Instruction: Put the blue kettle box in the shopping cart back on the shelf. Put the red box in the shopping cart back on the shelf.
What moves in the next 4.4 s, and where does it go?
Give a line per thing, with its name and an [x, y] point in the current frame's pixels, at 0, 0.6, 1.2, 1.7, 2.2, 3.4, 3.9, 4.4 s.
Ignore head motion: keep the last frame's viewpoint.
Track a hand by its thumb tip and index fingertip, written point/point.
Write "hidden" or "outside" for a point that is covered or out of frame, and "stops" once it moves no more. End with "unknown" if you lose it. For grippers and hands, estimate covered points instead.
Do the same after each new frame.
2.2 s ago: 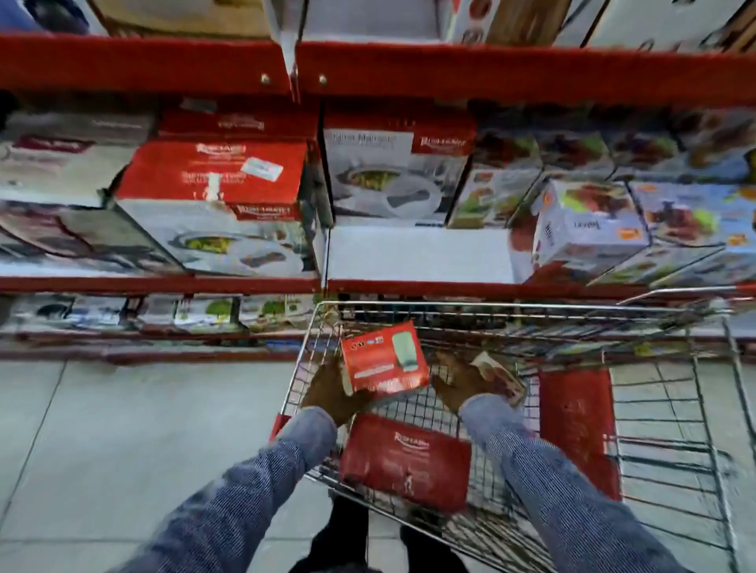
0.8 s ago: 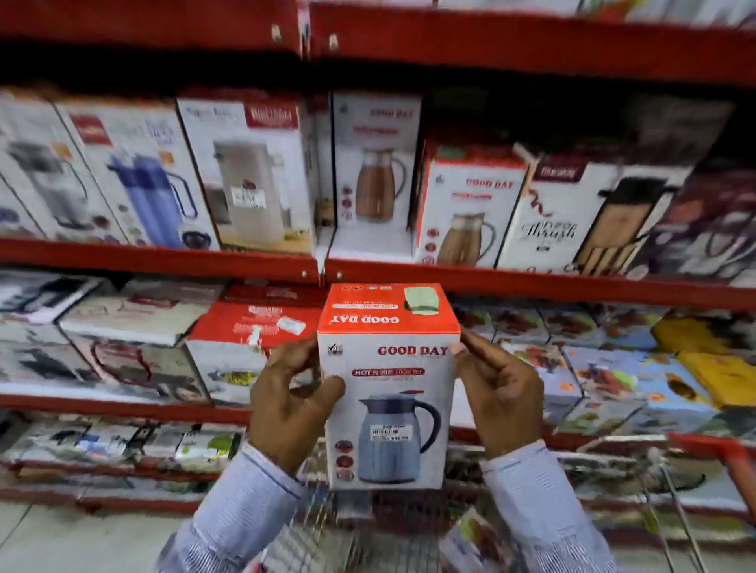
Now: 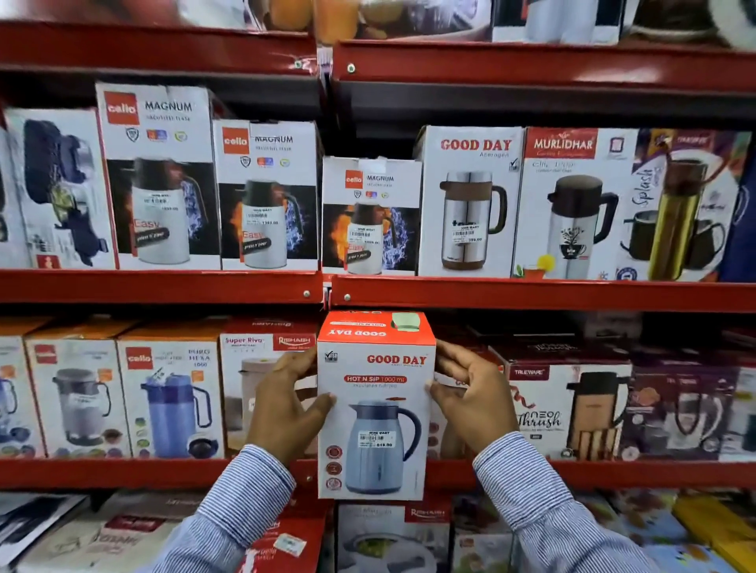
Good Day blue kettle box: [374, 408] [377, 388] [371, 391] stops
left hand: [332, 396]/[327, 346] [342, 377]/[341, 335] [365, 427]/[339, 369] outside/[373, 548] outside outside outside [356, 567]/[355, 557]
right hand: [429, 388]/[431, 338] [423, 371]/[428, 332] [407, 411]/[427, 356] outside/[467, 544] outside outside outside [484, 572]/[482, 559]

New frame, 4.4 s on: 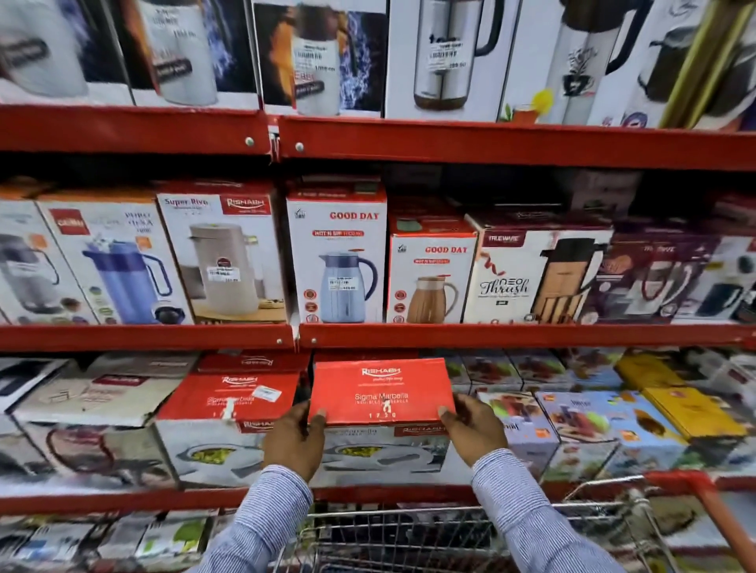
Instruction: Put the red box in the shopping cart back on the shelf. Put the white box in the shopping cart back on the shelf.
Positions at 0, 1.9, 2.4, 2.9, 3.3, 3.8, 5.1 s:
red Rishabh casserole box: [380, 419] [353, 422] stops
small white juicer box: hidden outside outside outside [486, 519] [489, 454] [463, 419]
left hand: [320, 409]/[322, 402] outside outside outside [441, 525]/[441, 536] [456, 455]/[447, 453] [461, 459]/[452, 434]
right hand: [436, 410]/[437, 402] outside outside outside [521, 508]/[502, 501] [520, 447]/[512, 430] [481, 459]/[485, 424]

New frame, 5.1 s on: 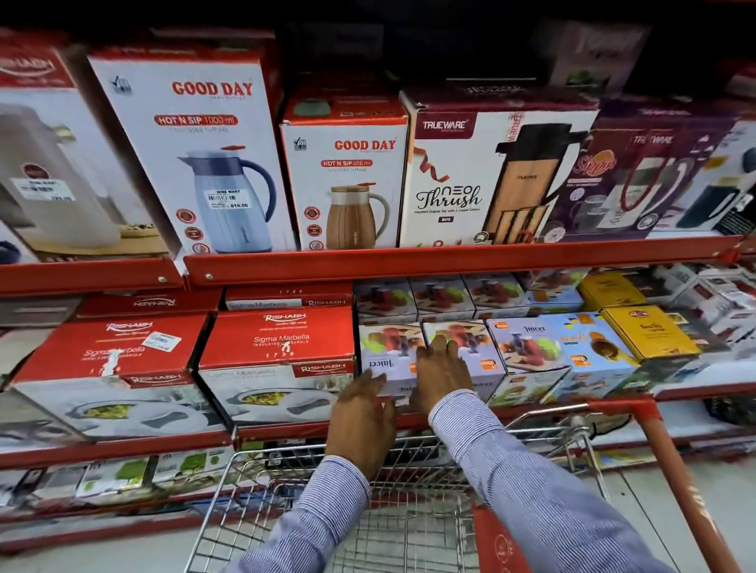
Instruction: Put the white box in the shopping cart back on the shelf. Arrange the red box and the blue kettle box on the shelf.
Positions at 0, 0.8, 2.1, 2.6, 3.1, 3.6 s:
red Rishabh casserole box: [281, 364] [281, 364] [283, 368] [281, 368] [262, 375] [249, 380]
small white juicer box: [392, 360] [401, 372] [376, 369] stops
left hand: [391, 402]/[384, 375] [380, 395]/[396, 336] [230, 396]/[206, 388] [223, 397]/[208, 390] [199, 378]/[188, 360] [184, 248]/[153, 222]
right hand: [417, 396]/[426, 359] [422, 392]/[408, 326] [328, 387]/[346, 350] [352, 373]/[347, 380] [336, 356]/[352, 330] [256, 245]/[287, 219]

